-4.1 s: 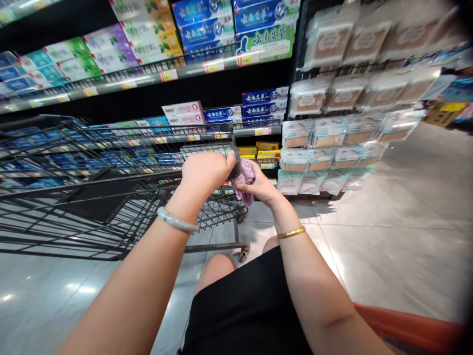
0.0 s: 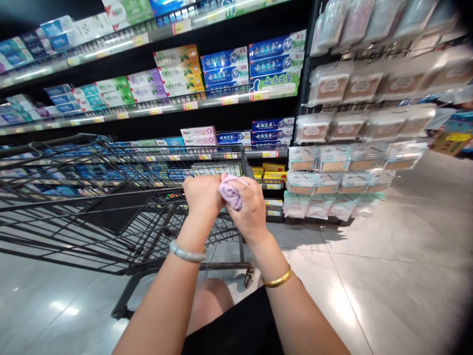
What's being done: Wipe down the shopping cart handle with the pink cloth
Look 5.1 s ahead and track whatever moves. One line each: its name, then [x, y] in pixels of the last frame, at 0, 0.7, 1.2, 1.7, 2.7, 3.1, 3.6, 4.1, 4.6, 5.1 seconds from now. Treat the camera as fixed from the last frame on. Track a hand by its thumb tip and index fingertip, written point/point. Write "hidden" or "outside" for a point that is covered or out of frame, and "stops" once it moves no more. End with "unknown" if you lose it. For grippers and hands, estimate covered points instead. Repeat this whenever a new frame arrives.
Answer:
pink cloth: [232, 192] [241, 194] [241, 198] [244, 200] [239, 204] [239, 205] [228, 216] [236, 208] [240, 206] [226, 219]
right hand: [235, 195]/[236, 181] [241, 197]/[245, 184] [236, 204]/[239, 191] [237, 206]/[239, 193] [235, 210]/[233, 199] [234, 210]/[230, 202] [227, 212]/[223, 205] [234, 210]/[231, 202] [232, 210]/[230, 204] [225, 218]/[222, 214]

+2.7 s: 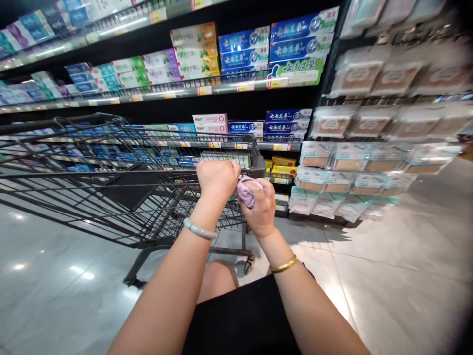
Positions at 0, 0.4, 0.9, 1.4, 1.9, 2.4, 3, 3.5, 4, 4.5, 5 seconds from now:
pink cloth: [247, 191] [246, 192] [235, 202] [244, 194] [247, 194] [233, 205] [237, 202] [243, 203] [234, 210] [236, 210] [233, 205]
right hand: [242, 197]/[242, 185] [242, 196]/[238, 188] [234, 198]/[231, 190] [241, 197]/[239, 188] [239, 196]/[237, 190] [232, 204]/[229, 199] [237, 202]/[233, 194] [244, 210]/[237, 202] [234, 215]/[230, 211] [236, 216]/[234, 211] [234, 211]/[230, 205]

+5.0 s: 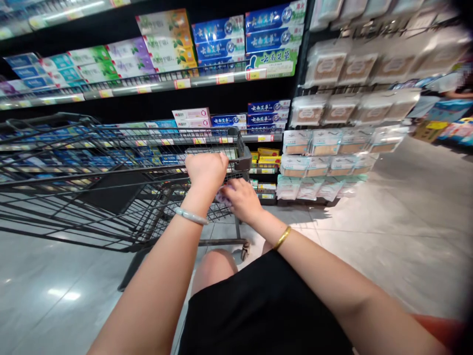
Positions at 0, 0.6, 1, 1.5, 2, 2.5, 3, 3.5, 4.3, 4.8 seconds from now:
pink cloth: [224, 197] [220, 195] [205, 177] [225, 165] [214, 171] [207, 179] [220, 177] [209, 187] [206, 191] [213, 183]
black wire shopping cart: [135, 185] [133, 186] [126, 184] [142, 177] [142, 179] [142, 178] [142, 176] stops
left hand: [223, 153]/[214, 165] [203, 155]/[200, 166] [190, 160]/[191, 171] [191, 161]/[192, 171] [191, 161]/[192, 172] [192, 162]/[193, 172] [191, 162]/[193, 170] [192, 162]/[193, 169] [191, 164]/[194, 166] [192, 165]/[194, 165]
right hand: [226, 203]/[221, 198] [223, 193]/[217, 188] [209, 177]/[203, 166] [217, 169]/[215, 159] [213, 175]/[209, 165] [207, 181]/[204, 172] [213, 183]/[210, 173] [207, 192]/[204, 182] [205, 193]/[201, 184] [209, 189]/[204, 180]

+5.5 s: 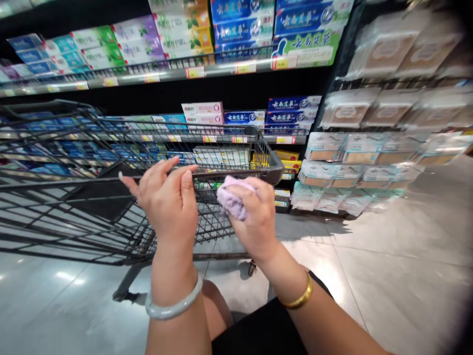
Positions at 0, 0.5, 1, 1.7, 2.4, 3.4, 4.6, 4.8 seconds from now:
pink cloth: [234, 197] [219, 210] [219, 212] [207, 227] [218, 228] [231, 217] [196, 197] [208, 177]
black wire shopping cart: [144, 187] [138, 189] [142, 189] [146, 189] [157, 186] [157, 188] [119, 191] [121, 190]
left hand: [190, 173]/[198, 170] [162, 183]/[181, 185] [172, 185]/[187, 192] [183, 184]/[192, 187] [192, 181]/[203, 187] [200, 180]/[210, 181] [145, 193]/[152, 182] [154, 189]/[164, 183]
right hand: [228, 206]/[222, 194] [221, 214]/[211, 205] [223, 215]/[213, 206] [211, 229]/[204, 223] [215, 229]/[215, 226] [231, 219]/[226, 217] [202, 198]/[192, 190] [200, 184]/[194, 172]

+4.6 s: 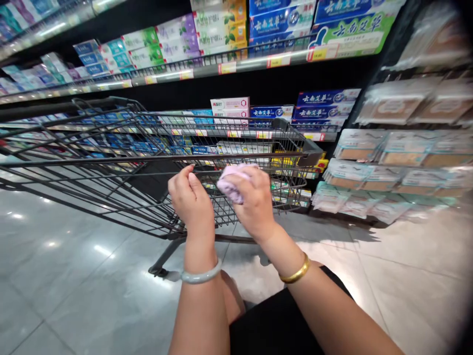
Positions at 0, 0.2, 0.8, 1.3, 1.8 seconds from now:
pink cloth: [234, 182] [245, 164] [234, 170] [261, 163] [293, 162]
black wire shopping cart: [170, 172] [170, 172] [164, 179] [177, 185] [202, 181]
left hand: [190, 175]/[193, 167] [197, 173]/[202, 169] [220, 180]/[227, 182] [198, 177]/[209, 176] [221, 173]/[227, 176]
right hand: [238, 184]/[230, 175] [238, 171]/[233, 159] [230, 171]/[227, 160] [260, 164]/[256, 149] [288, 162]/[290, 152]

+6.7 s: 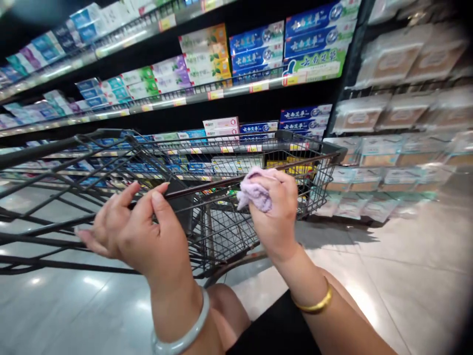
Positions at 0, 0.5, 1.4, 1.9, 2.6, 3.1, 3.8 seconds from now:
pink cloth: [256, 189] [182, 204] [143, 214] [192, 212] [224, 213] [220, 226] [226, 233]
black wire shopping cart: [185, 202] [166, 206] [151, 218] [154, 214] [173, 211] [182, 208] [182, 208]
left hand: [156, 193]/[162, 185] [136, 204]/[158, 195] [109, 213]/[120, 205] [124, 210]/[133, 199] [149, 199]/[164, 193] [154, 198]/[167, 194] [91, 233]/[123, 222]
right hand: [247, 195]/[244, 187] [191, 206]/[178, 197] [144, 216]/[133, 211] [187, 228]/[175, 227] [219, 218]/[207, 214] [223, 227]/[214, 224] [226, 235]/[219, 233]

